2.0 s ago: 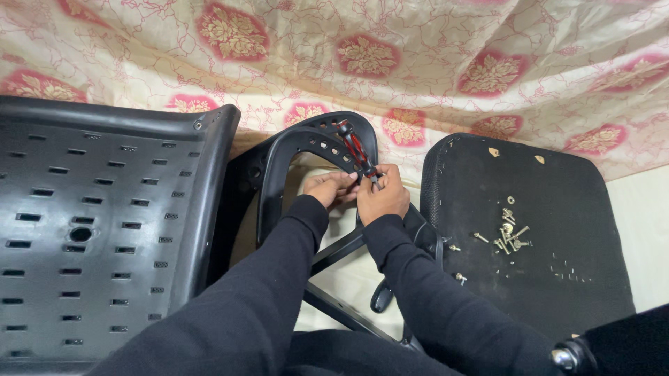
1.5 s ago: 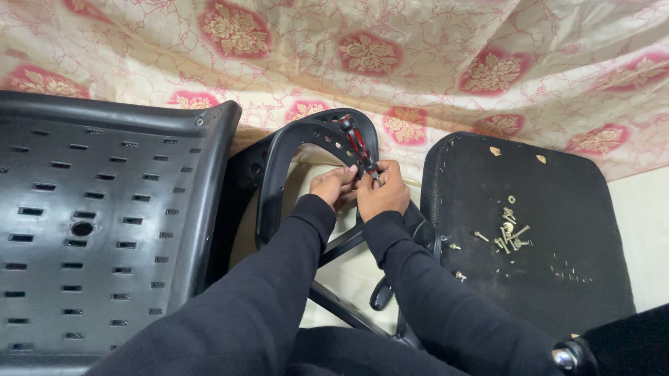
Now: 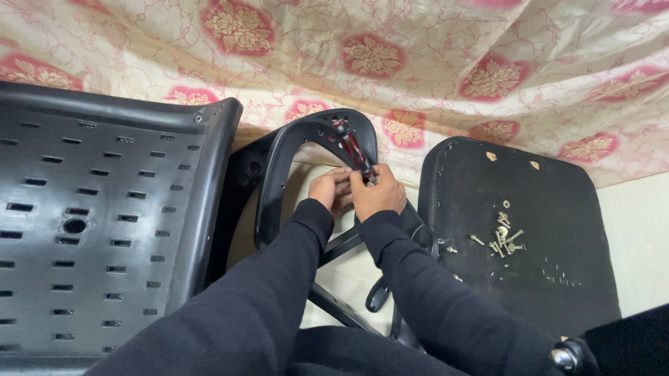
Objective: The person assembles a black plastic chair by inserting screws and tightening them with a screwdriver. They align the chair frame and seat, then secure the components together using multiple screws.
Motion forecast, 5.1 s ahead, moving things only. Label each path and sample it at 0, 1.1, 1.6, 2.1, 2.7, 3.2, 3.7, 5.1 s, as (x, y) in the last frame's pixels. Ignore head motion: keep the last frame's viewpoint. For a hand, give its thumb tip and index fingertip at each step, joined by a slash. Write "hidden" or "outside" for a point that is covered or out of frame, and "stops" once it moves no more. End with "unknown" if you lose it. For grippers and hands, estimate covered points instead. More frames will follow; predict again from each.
red and black screwdriver: (355, 151) (356, 145) (355, 149) (358, 161) (492, 188) (530, 243) (518, 236) (501, 233)
black plastic armrest frame with holes and crossbar: (328, 137) (330, 137) (329, 138) (327, 138) (368, 156) (374, 163) (394, 178) (373, 164)
left hand: (345, 174)/(350, 169) (344, 170)/(350, 171) (344, 171)/(352, 172) (353, 177)/(355, 175) (381, 189)/(373, 182) (393, 199)/(388, 196) (403, 224)/(401, 215) (394, 223)/(394, 227)
right hand: (356, 170)/(368, 175) (355, 170)/(365, 177) (354, 175)/(362, 177) (362, 184)/(374, 182) (486, 215)/(495, 215) (525, 263)/(535, 266) (512, 261)/(520, 262) (474, 234)/(480, 220)

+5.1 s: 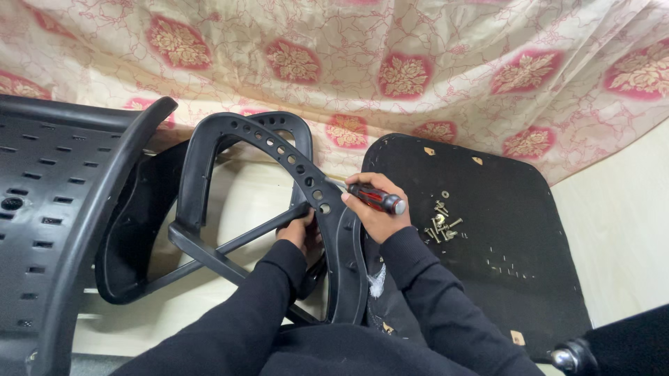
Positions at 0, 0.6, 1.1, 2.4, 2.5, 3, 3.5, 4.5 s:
red and black screwdriver: (371, 195) (387, 206) (410, 201) (420, 184) (420, 184) (403, 177) (401, 178) (390, 184)
black plastic armrest frame with holes and crossbar: (285, 157) (303, 156) (324, 155) (394, 165) (396, 165) (393, 161) (391, 158) (387, 158)
left hand: (313, 212)/(314, 218) (336, 213)/(328, 204) (353, 201)/(340, 195) (371, 234)/(365, 216) (370, 233)/(367, 214) (372, 221)/(369, 214) (370, 227)/(361, 218) (362, 243)/(352, 236)
right hand: (345, 197)/(350, 184) (359, 206)/(363, 192) (378, 194)/(387, 183) (397, 189)/(430, 173) (396, 186)/(426, 171) (381, 186)/(401, 171) (391, 180)/(416, 142) (391, 174)/(401, 150)

